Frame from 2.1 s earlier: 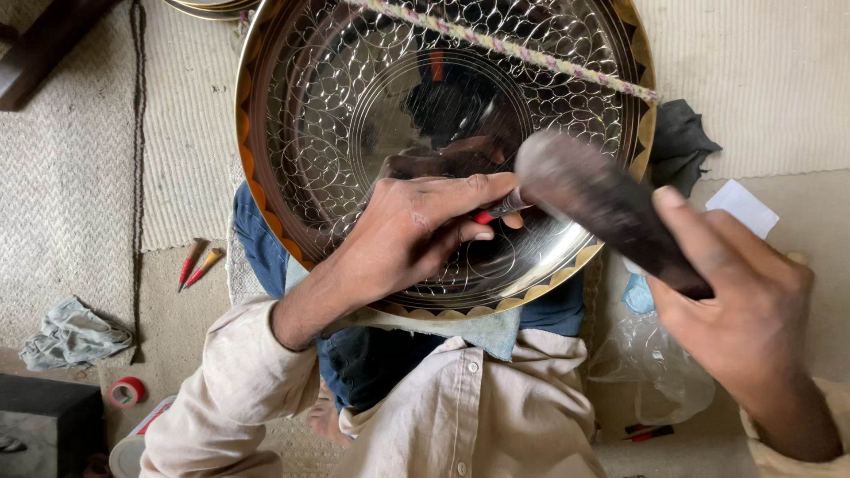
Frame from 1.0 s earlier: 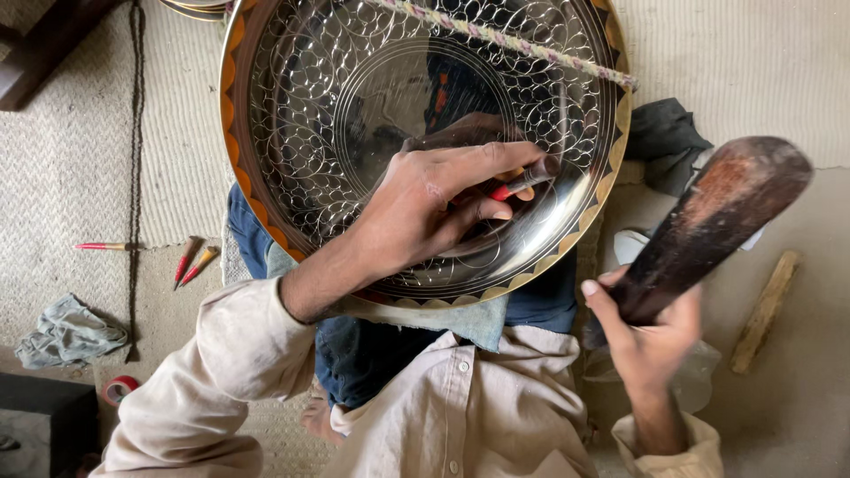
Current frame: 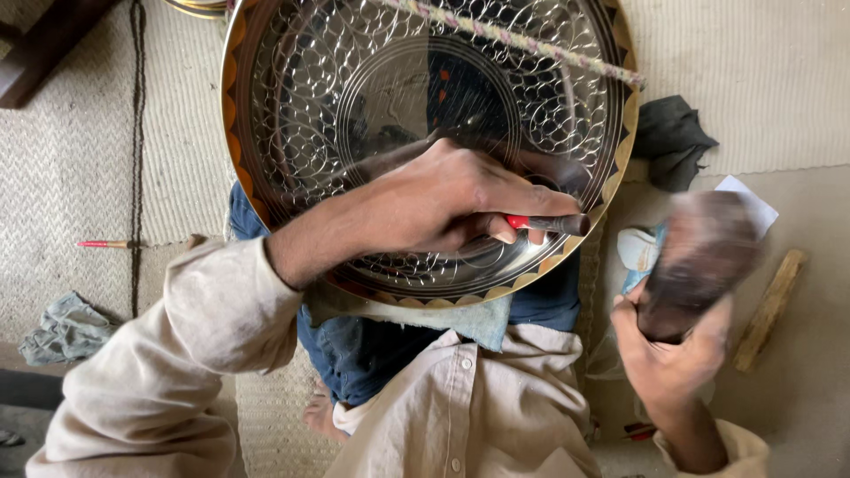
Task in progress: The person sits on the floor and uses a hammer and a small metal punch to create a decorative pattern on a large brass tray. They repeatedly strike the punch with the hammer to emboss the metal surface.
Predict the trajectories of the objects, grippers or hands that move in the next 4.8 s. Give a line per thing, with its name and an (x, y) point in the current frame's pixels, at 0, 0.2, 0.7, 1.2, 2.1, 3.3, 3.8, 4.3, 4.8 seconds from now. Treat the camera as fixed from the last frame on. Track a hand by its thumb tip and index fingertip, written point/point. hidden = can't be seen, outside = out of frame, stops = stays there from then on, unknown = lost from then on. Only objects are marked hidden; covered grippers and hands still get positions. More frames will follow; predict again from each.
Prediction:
dark wooden mallet: (696, 263) (727, 273) (663, 172) (668, 150) (617, 285) (610, 190) (784, 174) (621, 241) (656, 301)
metal punch with red band: (545, 223) (544, 237) (506, 183) (487, 168) (539, 258) (495, 193) (489, 192) (520, 228) (542, 237)
left hand: (491, 226)/(576, 201) (477, 233)/(577, 223) (491, 205)/(511, 153) (489, 198)/(491, 141) (500, 248)/(582, 250) (481, 213)/(499, 161) (484, 216)/(495, 164) (489, 235)/(541, 203) (498, 239)/(574, 217)
right hand: (622, 297)/(693, 265) (619, 296)/(732, 272) (682, 238)/(756, 163) (683, 237)/(723, 158) (600, 322)/(656, 298) (657, 250)/(677, 181) (690, 233)/(723, 174) (639, 295)/(679, 243) (595, 320)/(668, 291)

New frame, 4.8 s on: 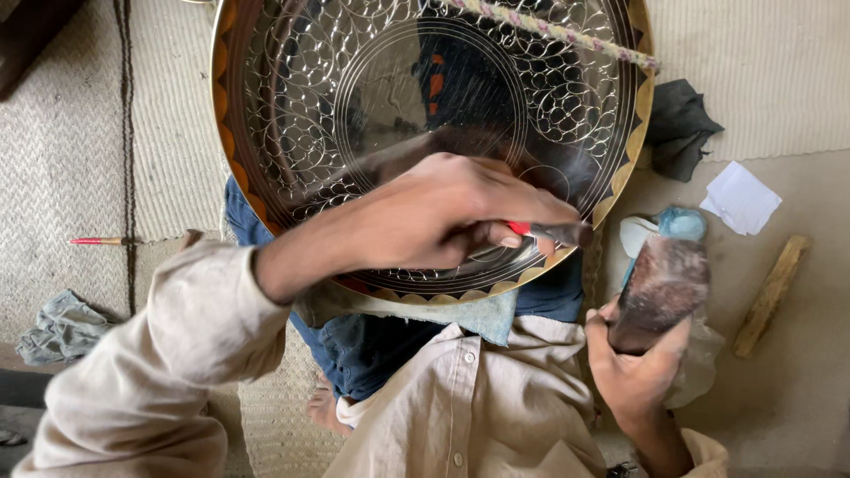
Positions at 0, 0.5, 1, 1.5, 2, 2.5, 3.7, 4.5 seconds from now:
dark wooden mallet: (660, 292) (701, 244) (627, 178) (605, 163) (796, 229) (616, 277) (538, 159) (759, 297)
metal punch with red band: (545, 232) (514, 207) (478, 176) (488, 191) (512, 212) (529, 251) (435, 204) (509, 220)
left hand: (498, 233)/(579, 212) (485, 224)/(534, 170) (476, 210)/(476, 150) (484, 217)/(493, 158) (492, 230)/(526, 176) (467, 248)/(561, 232) (453, 213)/(431, 184) (466, 234)/(526, 189)
right hand: (597, 312)/(673, 282) (638, 288)/(711, 254) (662, 252)/(677, 159) (667, 234)/(659, 144) (690, 271)/(723, 262) (634, 317)/(700, 270) (665, 192)/(574, 113) (672, 302)/(709, 288)

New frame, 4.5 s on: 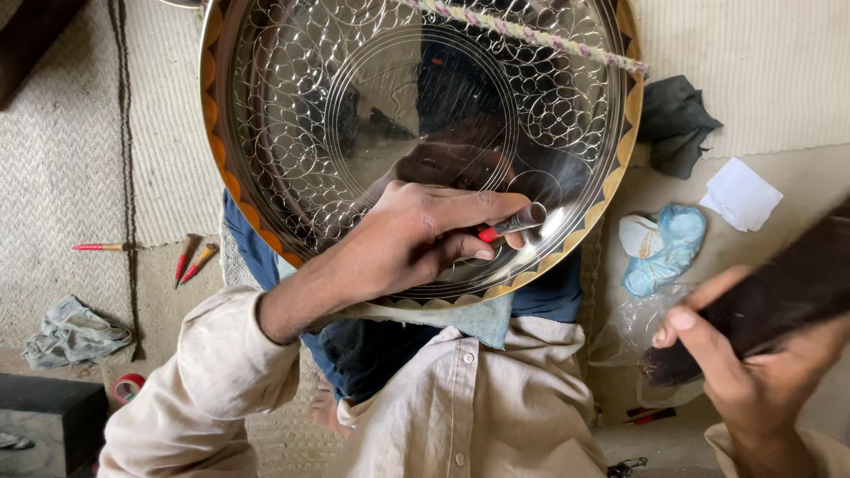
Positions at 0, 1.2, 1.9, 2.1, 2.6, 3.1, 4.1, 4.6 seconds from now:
dark wooden mallet: (764, 303) (630, 135) (688, 332) (653, 295) (583, 197) (559, 128) (616, 270) (595, 143)
metal punch with red band: (509, 226) (483, 206) (529, 290) (519, 259) (465, 217) (429, 206) (511, 251) (455, 209)
left hand: (466, 239)/(526, 194) (480, 237)/(488, 180) (460, 282)/(560, 278) (472, 259)/(547, 235) (461, 238)/(484, 186) (455, 234)/(429, 192) (449, 257)/(534, 225) (449, 242)/(452, 173)
right hand: (675, 306)/(713, 293) (641, 250)/(640, 145) (622, 335)/(665, 309) (611, 321)/(664, 294) (647, 250)/(659, 157) (644, 197)/(593, 86) (647, 310)/(687, 271) (646, 236)/(611, 134)

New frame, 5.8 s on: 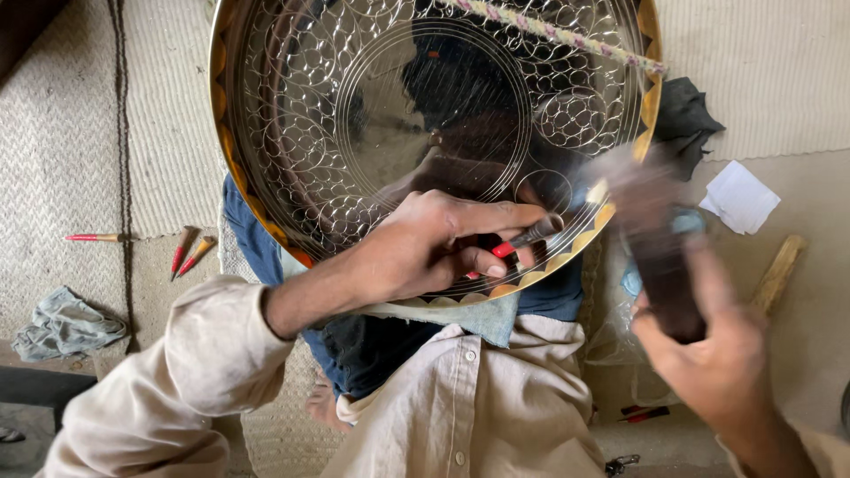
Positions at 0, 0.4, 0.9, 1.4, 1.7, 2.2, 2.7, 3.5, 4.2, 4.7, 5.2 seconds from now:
dark wooden mallet: (651, 242) (714, 309) (613, 340) (680, 307) (617, 232) (593, 130) (564, 188) (626, 222) hidden hidden hidden
metal punch with red band: (525, 239) (533, 270) (526, 313) (527, 283) (497, 228) (461, 211) (448, 215) (509, 238) (197, 340) hidden hidden
left hand: (462, 266)/(546, 213) (453, 274)/(557, 251) (485, 305)/(567, 323) (461, 285)/(564, 270) (470, 257)/(521, 195) (456, 247)/(463, 185) (454, 244)/(452, 192) (481, 264)/(531, 213) (213, 333)/(190, 325) (342, 366)/(325, 347) (308, 321)/(286, 309)
right hand: (640, 315)/(682, 239) (620, 332)/(705, 298) (603, 340)/(649, 332) (609, 333)/(669, 303) (654, 300)/(669, 214) (662, 226)/(608, 125) (646, 240)/(581, 147) (642, 291)/(664, 189) (565, 297)/(595, 258) (578, 290)/(597, 248) (584, 299)/(606, 261)

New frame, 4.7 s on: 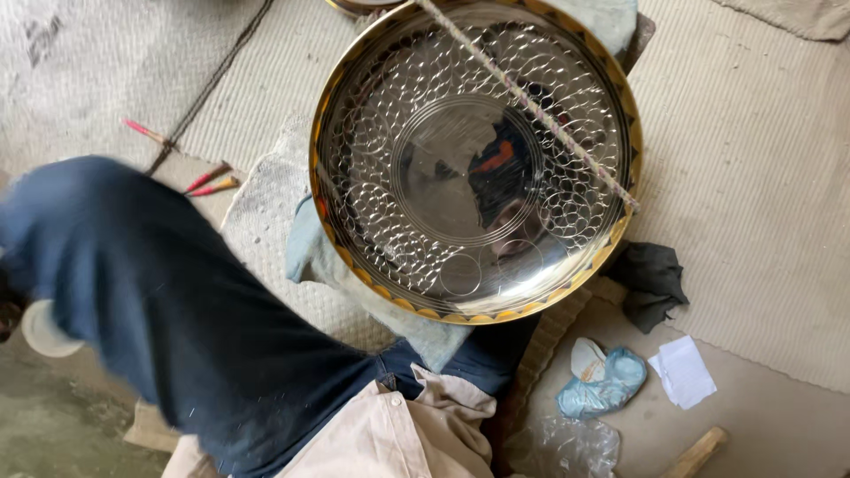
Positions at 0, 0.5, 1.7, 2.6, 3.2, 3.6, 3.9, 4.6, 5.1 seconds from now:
dark wooden mallet: hidden hidden (721, 199) (658, 301) (602, 350) (612, 333) (621, 341) (547, 304) (566, 201)
metal punch with red band: hidden hidden (348, 196) (399, 172) (421, 162) (455, 185) (469, 205) (469, 227) (432, 171)
large engraved brass-rimmed tray: (470, 166) (470, 166) (456, 138) (466, 126) (469, 125) (478, 113) stops
left hand: (293, 339)/(288, 315) (288, 284)/(276, 265) (366, 200)/(363, 175) (398, 181)/(407, 153) (422, 193)/(437, 154) (436, 211)/(479, 167) (430, 208)/(494, 183) (419, 221)/(500, 209) (417, 199)/(441, 137)
right hand: (529, 380)/(561, 351) (531, 391)/(564, 366) (583, 246)/(645, 237) (534, 296)/(597, 290) (514, 307)/(541, 313) (516, 341)/(560, 331) (530, 356)/(578, 351) (552, 362)/(617, 313) (577, 289)/(601, 202)

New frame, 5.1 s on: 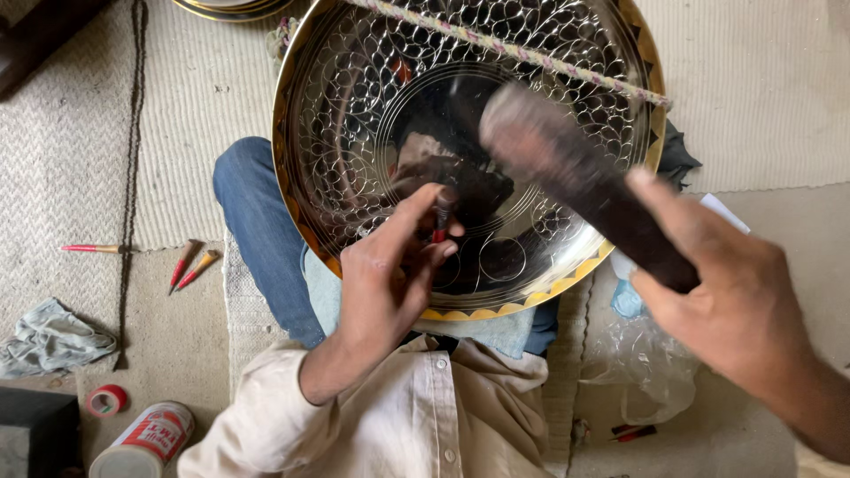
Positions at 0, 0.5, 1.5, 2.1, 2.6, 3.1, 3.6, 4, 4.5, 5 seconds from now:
dark wooden mallet: (588, 186) (541, 179) (591, 219) (628, 327) (668, 393) (701, 358) (643, 302) (602, 199) (534, 171) (570, 118)
metal punch with red band: (442, 218) (420, 215) (469, 223) (526, 283) (523, 316) (535, 285) (521, 266) (468, 205) (422, 217) (418, 211)
left hand: (436, 247)/(440, 184) (444, 237)/(413, 192) (465, 242)/(473, 192) (469, 276)/(555, 262) (484, 315)/(557, 317) (487, 270)/(572, 279) (458, 261)/(547, 250) (453, 229)/(471, 176) (442, 226)/(413, 195) (446, 227)/(414, 195)
right hand: (630, 267)/(635, 184) (652, 242)/(587, 154) (663, 282)/(630, 192) (610, 355)/(671, 320) (579, 362)/(607, 351) (605, 350)/(722, 357) (601, 343)/(668, 313) (637, 275)/(646, 191) (645, 201)/(577, 124) (638, 203)/(596, 123)

